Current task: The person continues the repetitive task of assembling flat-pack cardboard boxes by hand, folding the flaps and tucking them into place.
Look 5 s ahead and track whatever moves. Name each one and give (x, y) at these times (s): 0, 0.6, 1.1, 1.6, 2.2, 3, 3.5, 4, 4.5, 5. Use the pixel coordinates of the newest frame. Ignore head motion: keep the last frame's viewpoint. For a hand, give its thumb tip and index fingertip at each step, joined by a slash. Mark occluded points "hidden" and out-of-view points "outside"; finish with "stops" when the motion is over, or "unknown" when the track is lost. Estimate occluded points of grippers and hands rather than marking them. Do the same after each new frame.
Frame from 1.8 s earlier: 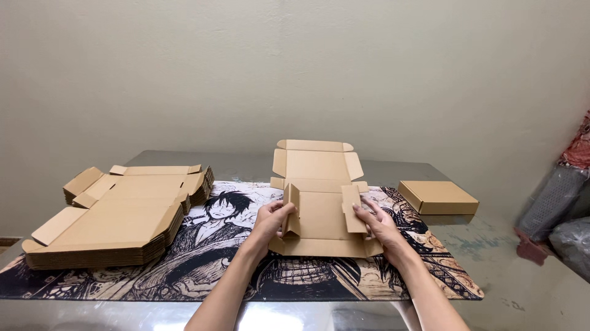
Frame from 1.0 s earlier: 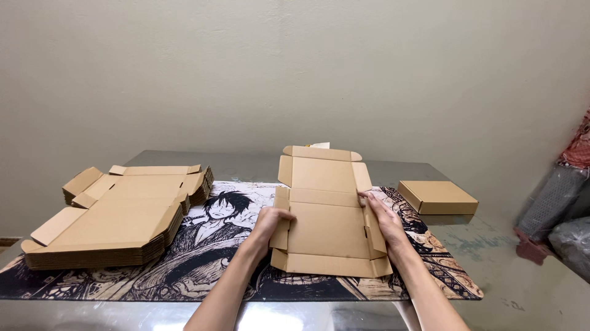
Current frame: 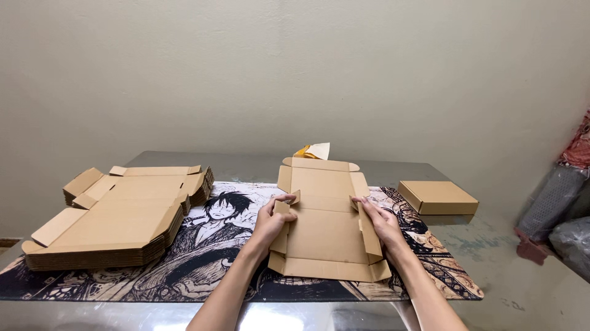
brown cardboard mailer box blank: (324, 217) (323, 219) (320, 221) (321, 221) (323, 228) (324, 233) (321, 236) (322, 239) (324, 246) (325, 252)
left hand: (296, 220)/(295, 196) (297, 209)/(292, 198) (286, 202)/(279, 202) (284, 198)/(281, 198) (285, 208)/(285, 207) (287, 213)/(289, 212) (286, 213)/(288, 208) (292, 207)/(287, 198) (294, 204)/(284, 197) (288, 209)/(286, 207)
right hand: (363, 198)/(359, 196) (355, 203)/(348, 197) (358, 203)/(357, 195) (374, 197)/(371, 200) (380, 194)/(368, 193) (376, 195)/(355, 198) (363, 198)/(350, 201) (361, 200)/(350, 203) (356, 207)/(358, 206) (367, 211)/(368, 203)

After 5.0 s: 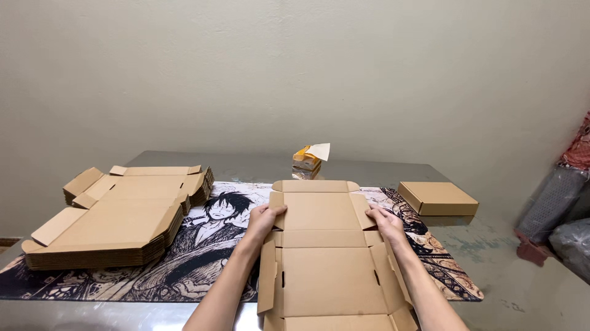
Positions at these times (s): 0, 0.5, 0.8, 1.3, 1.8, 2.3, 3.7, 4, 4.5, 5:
brown cardboard mailer box blank: (325, 252) (325, 257) (325, 259) (326, 260) (325, 262) (325, 263) (328, 272) (327, 272) stops
left hand: (289, 208)/(287, 206) (290, 213)/(288, 210) (289, 213)/(288, 209) (290, 222)/(287, 209) (286, 217)/(284, 205) (292, 216)/(289, 194) (277, 211)/(276, 209) (281, 209)/(278, 210) (275, 208)/(268, 210) (278, 211)/(272, 214)
right hand: (367, 211)/(368, 203) (360, 211)/(362, 197) (362, 212)/(365, 196) (362, 217)/(357, 202) (364, 221)/(354, 206) (364, 221)/(354, 201) (359, 218)/(356, 207) (358, 213)/(362, 212) stops

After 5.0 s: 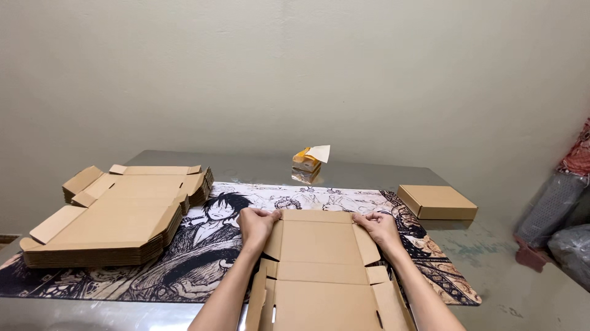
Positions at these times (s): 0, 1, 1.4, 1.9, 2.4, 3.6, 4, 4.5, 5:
brown cardboard mailer box blank: (322, 273) (325, 270) (325, 272) (316, 239) (314, 201) (321, 202) (323, 201) (327, 202) (332, 194)
left hand: (277, 213)/(272, 216) (278, 207)/(272, 210) (284, 208)/(279, 205) (247, 206)/(242, 202) (249, 206)/(240, 200) (258, 194)/(253, 193) (264, 191)/(263, 197) (295, 212)/(296, 222) (292, 204)/(302, 216)
right hand: (355, 217)/(360, 219) (359, 214)/(362, 209) (358, 213)/(361, 208) (398, 203)/(381, 207) (364, 203)/(363, 210) (362, 215)/(365, 213) (360, 215)/(363, 213) (356, 218)/(359, 215) (355, 211)/(358, 209)

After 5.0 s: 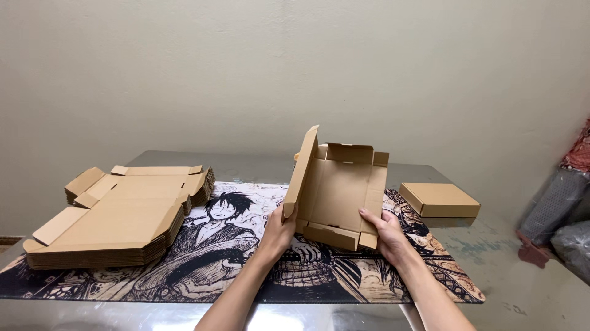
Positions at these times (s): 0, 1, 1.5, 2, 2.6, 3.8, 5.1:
left hand: (294, 203)/(304, 215) (301, 213)/(303, 195) (317, 205)/(303, 197) (314, 215)/(312, 208) (302, 211)/(292, 207) (335, 230)/(322, 202) (320, 232)/(324, 199)
right hand: (357, 209)/(360, 207) (357, 210)/(359, 207) (368, 204)/(366, 207) (380, 193)/(359, 191) (387, 192)/(357, 190) (364, 201)/(357, 207) (370, 200)/(365, 192)

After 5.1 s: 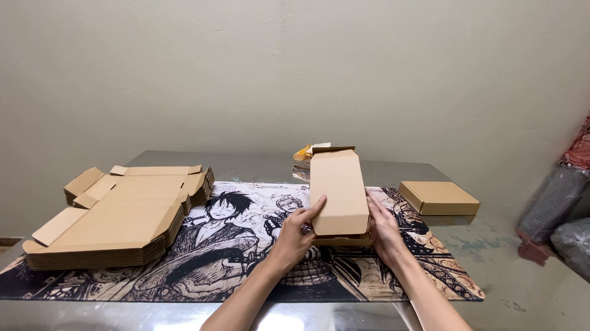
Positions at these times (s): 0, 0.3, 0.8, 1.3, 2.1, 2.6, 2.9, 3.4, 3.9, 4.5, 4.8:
left hand: (318, 229)/(322, 196) (316, 228)/(323, 197) (315, 231)/(326, 200) (315, 228)/(319, 191) (318, 231)/(312, 192) (318, 231)/(310, 191) (321, 235)/(311, 190) (347, 242)/(310, 188) (336, 230)/(310, 187) (347, 247)/(306, 186) (349, 249)/(305, 188)
right hand: (368, 196)/(364, 189) (366, 199)/(364, 192) (361, 203)/(363, 196) (363, 204)/(363, 197) (359, 204)/(361, 199) (359, 205)/(359, 197) (360, 205)/(362, 198) (362, 205)/(359, 198) (358, 206)/(358, 195) stops

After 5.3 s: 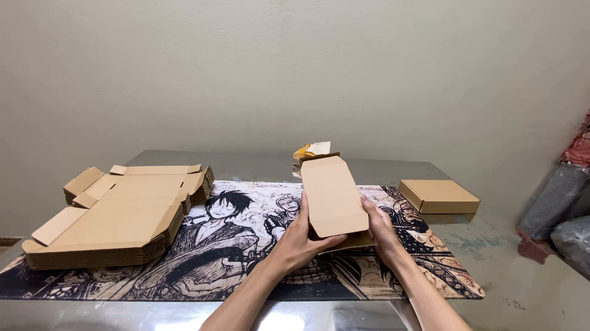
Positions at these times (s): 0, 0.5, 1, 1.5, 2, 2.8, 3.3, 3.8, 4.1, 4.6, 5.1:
brown cardboard mailer box blank: (334, 200) (332, 200) (332, 200) (329, 200) (316, 190) (322, 179) (318, 173) (317, 172) (313, 171) (341, 171) (313, 175)
left hand: (347, 237)/(304, 188) (336, 235)/(303, 191) (335, 239)/(307, 188) (330, 217)/(298, 190) (298, 197)/(312, 222) (311, 212)/(307, 202) (306, 207)/(305, 204) (304, 209)/(300, 202) (298, 205)/(295, 199) (310, 206)/(305, 189) (303, 204)/(292, 200)
right hand: (360, 196)/(355, 192) (362, 195)/(351, 206) (360, 196)/(350, 192) (364, 201)/(353, 200) (347, 210)/(351, 194) (346, 211)/(358, 187) (352, 208)/(363, 188) (350, 207)/(360, 185) (360, 199)/(357, 188) (339, 210)/(345, 201) (306, 212)/(315, 194)

